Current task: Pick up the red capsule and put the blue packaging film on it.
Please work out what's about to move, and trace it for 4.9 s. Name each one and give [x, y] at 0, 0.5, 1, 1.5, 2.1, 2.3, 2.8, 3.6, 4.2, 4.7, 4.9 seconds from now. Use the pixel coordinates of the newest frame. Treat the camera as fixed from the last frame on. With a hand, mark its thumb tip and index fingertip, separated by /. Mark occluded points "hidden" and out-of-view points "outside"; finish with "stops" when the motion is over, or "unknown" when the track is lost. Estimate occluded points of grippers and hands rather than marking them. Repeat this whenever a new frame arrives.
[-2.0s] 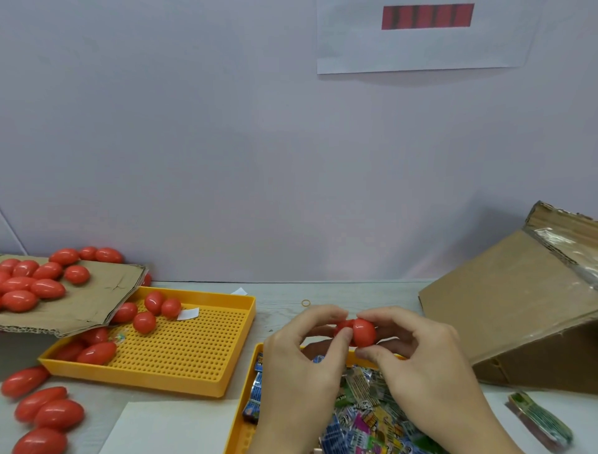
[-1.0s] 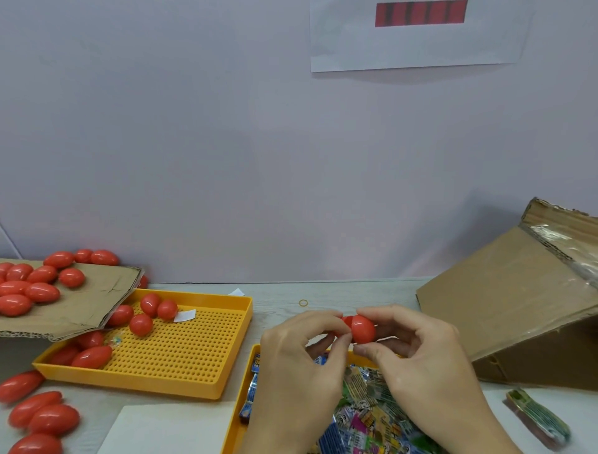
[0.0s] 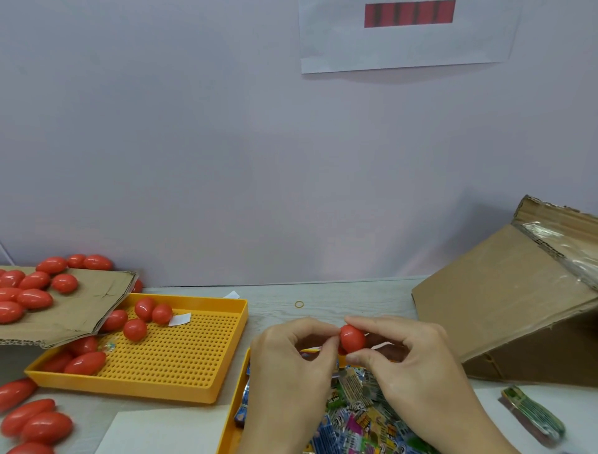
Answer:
red capsule: [351, 338] [347, 328] [350, 327] [350, 331] [354, 335] [352, 335] [356, 332] [299, 310] [265, 314] [308, 356] [313, 353]
blue packaging film: hidden hidden hidden hidden hidden hidden hidden hidden [332, 401] [359, 373] [357, 352]
left hand: [340, 338]/[356, 337] [345, 344]/[341, 310] [344, 343]/[354, 317] [337, 340]/[353, 316] [339, 343]/[359, 319] [338, 343]/[353, 319] [374, 338]/[369, 313] [307, 304]/[317, 300] [261, 300]/[274, 290] [315, 342]/[328, 352] [353, 353]/[342, 366]
right hand: [344, 357]/[337, 322] [345, 345]/[342, 315] [353, 354]/[346, 308] [348, 349]/[345, 321] [349, 354]/[346, 325] [347, 353]/[341, 321] [358, 321]/[334, 320] [339, 305]/[305, 315] [319, 415]/[325, 398] [342, 368]/[352, 365] [350, 346]/[351, 352]

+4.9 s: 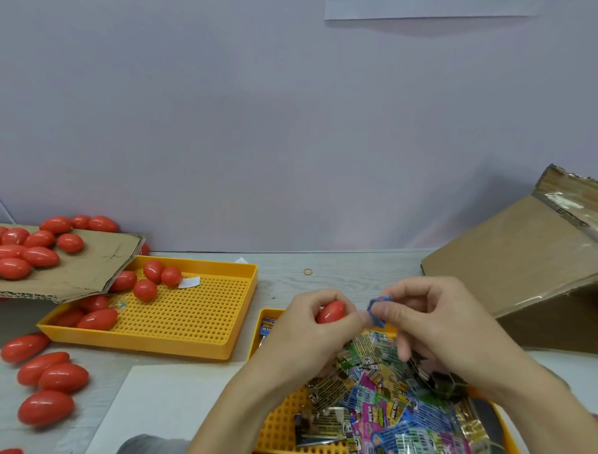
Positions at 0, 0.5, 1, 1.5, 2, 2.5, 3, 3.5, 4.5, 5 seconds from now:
red capsule: [331, 313] [323, 305] [326, 304] [314, 297] [321, 302] [344, 293] [346, 295] [351, 297] [353, 304] [336, 285]
blue packaging film: [378, 311] [357, 284] [373, 285] [358, 282] [365, 286] [364, 275] [364, 280] [366, 293] [371, 297] [347, 274]
left hand: [371, 313]/[360, 325] [364, 301]/[354, 322] [382, 298]/[370, 304] [362, 288]/[350, 288] [377, 296]/[364, 287] [359, 289]/[364, 287] [361, 291]/[355, 288] [372, 300]/[368, 286] [378, 315]/[363, 284] [356, 284]/[360, 272]
right hand: [373, 304]/[370, 312] [371, 305]/[367, 283] [363, 282]/[367, 303] [368, 277]/[361, 306] [373, 277]/[380, 295] [372, 278]/[366, 287] [376, 276]/[367, 287] [369, 296]/[368, 299] [372, 285]/[363, 287] [335, 310]/[343, 273]

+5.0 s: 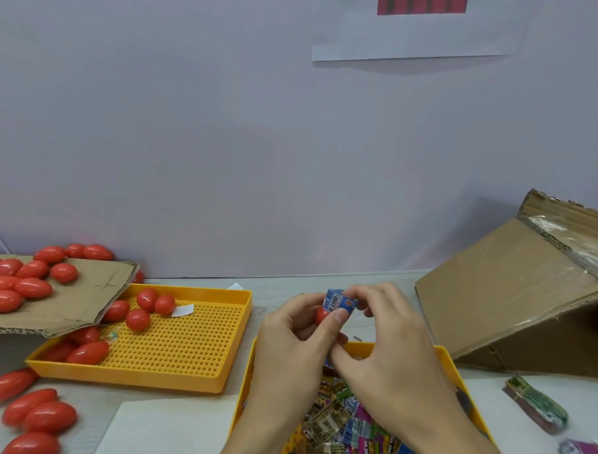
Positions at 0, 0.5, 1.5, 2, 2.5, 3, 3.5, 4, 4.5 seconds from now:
red capsule: [328, 314] [326, 329] [339, 316] [337, 311] [357, 317] [360, 311] [346, 316] [348, 315] [348, 309]
blue packaging film: [338, 302] [331, 321] [339, 317] [337, 311] [357, 314] [354, 315] [352, 316] [353, 315] [346, 306]
left hand: [348, 312]/[351, 300] [355, 317]/[360, 319] [331, 304]/[358, 312] [335, 307]/[345, 307] [344, 305]/[362, 317] [361, 323]/[374, 300] [339, 318]/[340, 310] [343, 317]/[343, 307] [359, 313]/[353, 293]
right hand: [327, 340]/[334, 302] [321, 346]/[318, 308] [324, 337]/[329, 290] [326, 325]/[331, 280] [342, 334]/[339, 297] [349, 311]/[340, 302] [359, 317]/[355, 311] [358, 316]/[355, 305] [356, 316]/[352, 296]

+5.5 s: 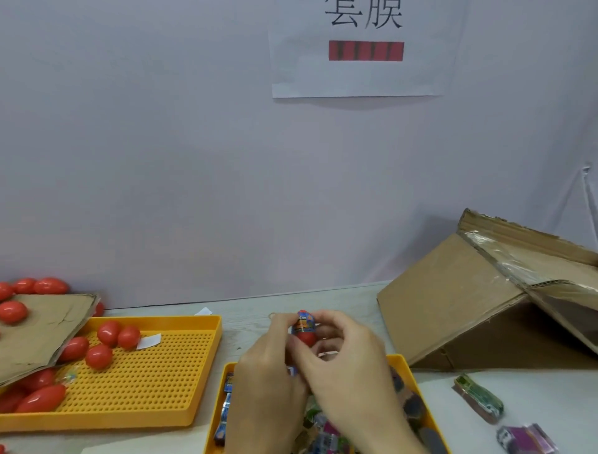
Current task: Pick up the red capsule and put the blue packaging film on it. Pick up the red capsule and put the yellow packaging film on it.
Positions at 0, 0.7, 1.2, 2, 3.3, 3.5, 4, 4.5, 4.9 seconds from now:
red capsule: [129, 338] [129, 338] [129, 339] [246, 315] [279, 383] [280, 385] [283, 383] [288, 379] [286, 378]
yellow packaging film: [296, 441] [296, 441] [296, 441] [292, 449] [320, 384] [325, 383] [317, 372] [322, 366] [327, 367]
left hand: [318, 363]/[316, 325] [286, 339]/[287, 334] [134, 327]/[123, 319] [252, 308]/[247, 290] [315, 367]/[318, 402] [328, 372]/[325, 395] [332, 385]/[322, 381] [326, 371]/[318, 372] [321, 367]/[324, 368]
right hand: [280, 335]/[297, 325] [397, 296]/[381, 299] [309, 385]/[294, 387] [282, 420]/[287, 399] [332, 365]/[331, 344] [334, 357]/[332, 346] [325, 372]/[320, 353] [325, 367]/[328, 373] [325, 367]/[332, 370]

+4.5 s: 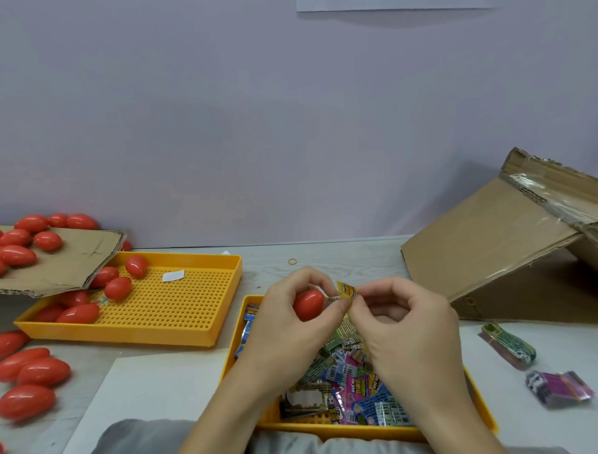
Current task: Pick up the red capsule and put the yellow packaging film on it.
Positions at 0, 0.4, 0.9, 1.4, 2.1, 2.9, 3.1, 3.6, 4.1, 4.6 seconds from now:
red capsule: [308, 304] [307, 303] [304, 302] [313, 308] [311, 305] [331, 288] [336, 292] [330, 287] [344, 293] [339, 295]
yellow packaging film: [345, 291] [350, 292] [354, 301] [349, 295] [347, 302] [362, 278] [357, 282] [341, 280] [355, 294] [348, 291]
left hand: [347, 301]/[339, 299] [342, 297]/[346, 296] [333, 291]/[340, 291] [348, 303]/[350, 294] [345, 305]/[346, 293] [335, 286]/[334, 277] [343, 293]/[339, 279] [346, 298]/[333, 273] [358, 305]/[349, 282] [355, 304]/[348, 280]
right hand: [347, 297]/[350, 300] [347, 297]/[354, 298] [341, 309]/[352, 278] [349, 303]/[358, 278] [340, 318]/[330, 320] [372, 276]/[361, 283] [366, 279]/[356, 286] [350, 289]/[350, 288] [361, 280]/[355, 293] [353, 287]/[350, 288]

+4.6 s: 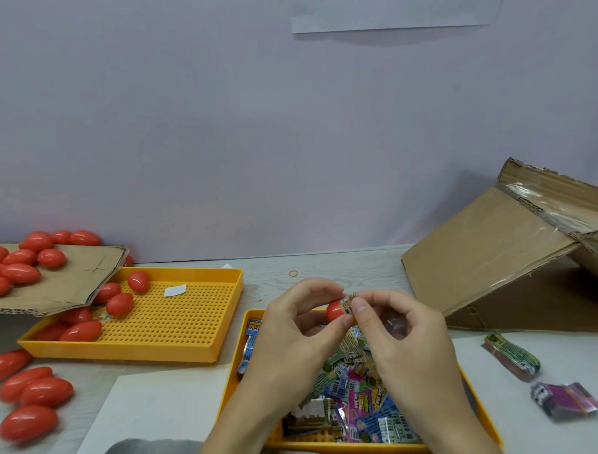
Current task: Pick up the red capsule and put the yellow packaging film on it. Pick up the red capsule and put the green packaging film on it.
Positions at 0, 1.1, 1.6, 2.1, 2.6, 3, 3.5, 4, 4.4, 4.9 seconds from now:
red capsule: [338, 312] [344, 312] [344, 310] [336, 310] [346, 310] [339, 305] outside hidden hidden hidden
yellow packaging film: [349, 305] [344, 310] [345, 309] [337, 306] [347, 306] [338, 300] outside hidden hidden hidden
red capsule: [120, 305] [120, 305] [120, 305] [120, 305] [120, 305] [120, 305] [120, 305] [176, 302] [227, 299] [298, 294]
left hand: [355, 318]/[348, 294] [344, 301]/[361, 312] [338, 297]/[361, 318] [329, 292]/[364, 314] [341, 297]/[354, 312] [334, 286]/[336, 309] [306, 298]/[327, 307] [148, 281]/[141, 271] [157, 266]/[154, 262] [307, 285]/[306, 271]
right hand: [354, 301]/[350, 302] [327, 330]/[329, 295] [327, 329]/[332, 285] [320, 326]/[331, 282] [330, 320]/[339, 284] [319, 307]/[321, 287] [493, 159]/[475, 171] [317, 333]/[300, 330] [332, 326]/[317, 317] [301, 377]/[316, 366]

